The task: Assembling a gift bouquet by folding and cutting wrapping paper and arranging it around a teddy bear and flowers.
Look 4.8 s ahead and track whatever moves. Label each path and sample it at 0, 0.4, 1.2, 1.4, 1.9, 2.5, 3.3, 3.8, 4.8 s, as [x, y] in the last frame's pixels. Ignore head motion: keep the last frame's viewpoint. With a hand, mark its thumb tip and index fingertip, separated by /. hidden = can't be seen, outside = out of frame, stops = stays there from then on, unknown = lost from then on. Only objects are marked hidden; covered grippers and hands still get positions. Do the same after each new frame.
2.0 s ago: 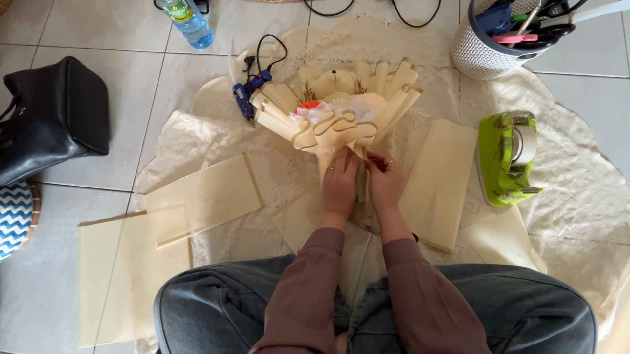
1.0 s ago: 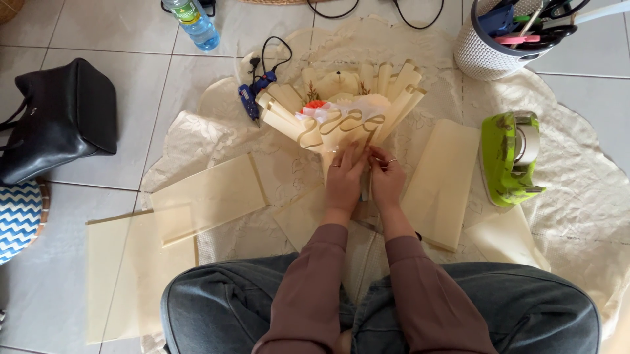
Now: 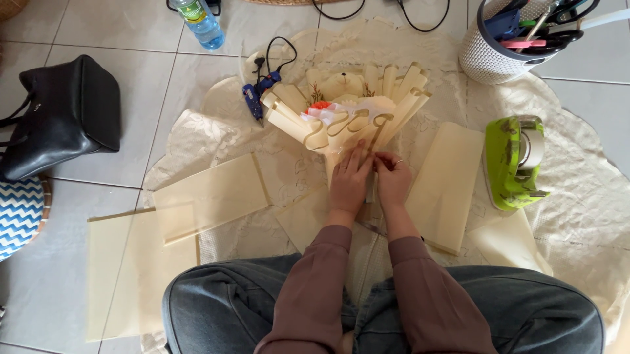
right hand: [376, 159]/[376, 155] [380, 158]/[380, 153] [375, 150]/[374, 131] [376, 158]/[375, 129] [524, 191]/[544, 190] [526, 180]/[517, 187] [542, 201]/[534, 199] [537, 203]/[530, 201] [434, 179]/[419, 154]

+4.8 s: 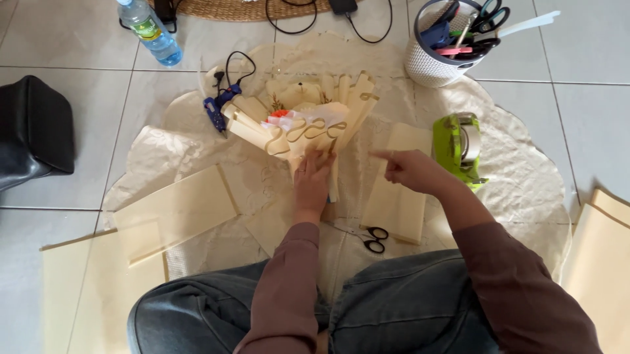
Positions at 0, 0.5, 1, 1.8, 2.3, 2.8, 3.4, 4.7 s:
left hand: [328, 168]/[335, 153] [329, 167]/[334, 152] [331, 166]/[332, 151] [330, 167]/[333, 152] [330, 167]/[333, 151] [330, 166]/[333, 152] [330, 166]/[333, 153] [329, 164]/[323, 142]
right hand: [389, 177]/[374, 154] [347, 162]/[348, 153] [342, 157]/[346, 149] [334, 162]/[345, 151] [340, 158]/[339, 158] [339, 156]/[339, 157] [335, 156]/[338, 156] [348, 142]/[348, 125]

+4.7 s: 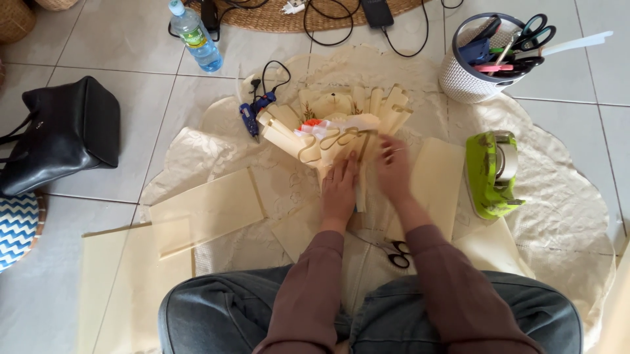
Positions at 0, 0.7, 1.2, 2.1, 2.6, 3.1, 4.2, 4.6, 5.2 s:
left hand: [358, 173]/[354, 152] [357, 175]/[353, 152] [359, 172]/[353, 149] [358, 176]/[352, 153] [359, 176]/[353, 153] [359, 176]/[354, 153] [352, 172]/[348, 165] [347, 163]/[348, 167] [345, 163]/[346, 165]
right hand: [379, 153]/[380, 136] [361, 176]/[362, 164] [366, 172]/[366, 163] [514, 190]/[513, 196] [508, 211]/[509, 211] [504, 226]/[512, 224] [358, 168]/[357, 164] stops

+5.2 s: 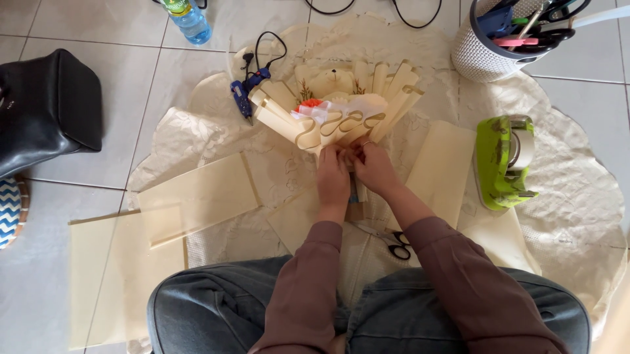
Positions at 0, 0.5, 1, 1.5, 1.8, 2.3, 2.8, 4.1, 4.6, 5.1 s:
teddy bear and flower bouquet wrapped in cream paper: [337, 118] [337, 119] [340, 118] [340, 117] [340, 117] [340, 118] [339, 120] [329, 143] stops
left hand: [341, 149]/[342, 152] [343, 147]/[338, 151] [349, 152]/[343, 154] [348, 152]/[338, 156] [344, 150]/[329, 152] [345, 157]/[345, 149] [344, 181]/[345, 167] [344, 272]/[339, 274] [340, 270]/[337, 269] [350, 253]/[349, 247]

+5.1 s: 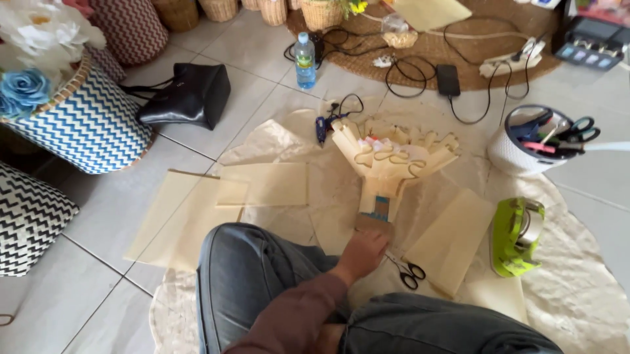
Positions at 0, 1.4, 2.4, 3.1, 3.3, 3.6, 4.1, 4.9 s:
left hand: [387, 245]/[387, 240] [405, 180]/[415, 162] [357, 165]/[361, 149] [371, 197]/[364, 191] [381, 202]/[384, 195] [387, 195]/[394, 185] [391, 195]/[398, 179] [401, 186]/[411, 172]

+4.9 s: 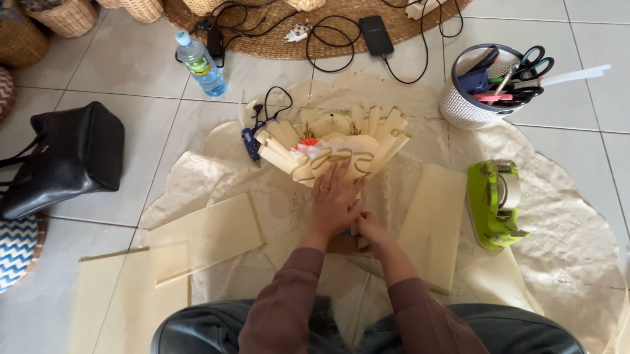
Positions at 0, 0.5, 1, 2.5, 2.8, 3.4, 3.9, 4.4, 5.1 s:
teddy bear and flower bouquet wrapped in cream paper: [333, 159] [329, 170] [330, 195] [351, 200] [344, 169] [352, 220] [349, 213] [334, 228] [339, 235]
left hand: [358, 197]/[364, 177] [300, 272]/[300, 256] [302, 335]/[304, 327] outside outside outside [407, 323]/[419, 319] [396, 325]/[396, 319] [398, 340]/[386, 337]
right hand: [351, 210]/[361, 214] [333, 247]/[343, 224] [348, 288]/[345, 243] [396, 312]/[403, 255] [394, 314]/[401, 257] [352, 295]/[366, 239] [345, 308]/[361, 246] [336, 327]/[351, 259] [336, 328]/[356, 274]

